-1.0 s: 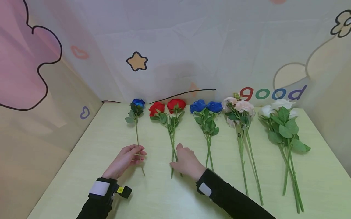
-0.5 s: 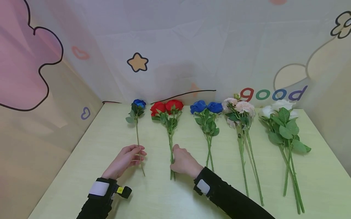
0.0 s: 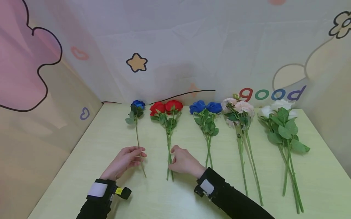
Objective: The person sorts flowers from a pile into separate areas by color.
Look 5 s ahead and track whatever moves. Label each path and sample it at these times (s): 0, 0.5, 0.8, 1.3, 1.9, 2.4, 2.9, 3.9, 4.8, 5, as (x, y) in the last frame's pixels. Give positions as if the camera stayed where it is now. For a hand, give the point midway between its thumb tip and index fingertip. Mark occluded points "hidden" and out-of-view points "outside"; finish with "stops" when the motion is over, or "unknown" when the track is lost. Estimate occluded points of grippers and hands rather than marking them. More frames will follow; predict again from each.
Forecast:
blue rose with a thin stem: (137, 128) (137, 128) (137, 128) (136, 128) (141, 124) (158, 123) (180, 120) (201, 131) (203, 126) (203, 126)
left hand: (149, 147) (148, 148) (149, 148) (149, 149) (155, 150) (170, 153) (189, 153) (204, 163) stops
right hand: (173, 155) (174, 149) (178, 145) (181, 143) (185, 140) (192, 137) (199, 132) (201, 135) stops

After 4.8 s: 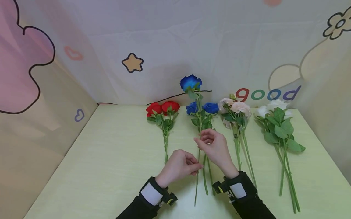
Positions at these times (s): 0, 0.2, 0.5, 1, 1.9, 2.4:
blue rose with a thin stem: (200, 127) (200, 126) (205, 130) (212, 132) (210, 137) (210, 137)
left hand: (202, 163) (203, 163) (201, 157) (195, 151) stops
right hand: (198, 136) (199, 134) (204, 132) (211, 132) (211, 139) (211, 139)

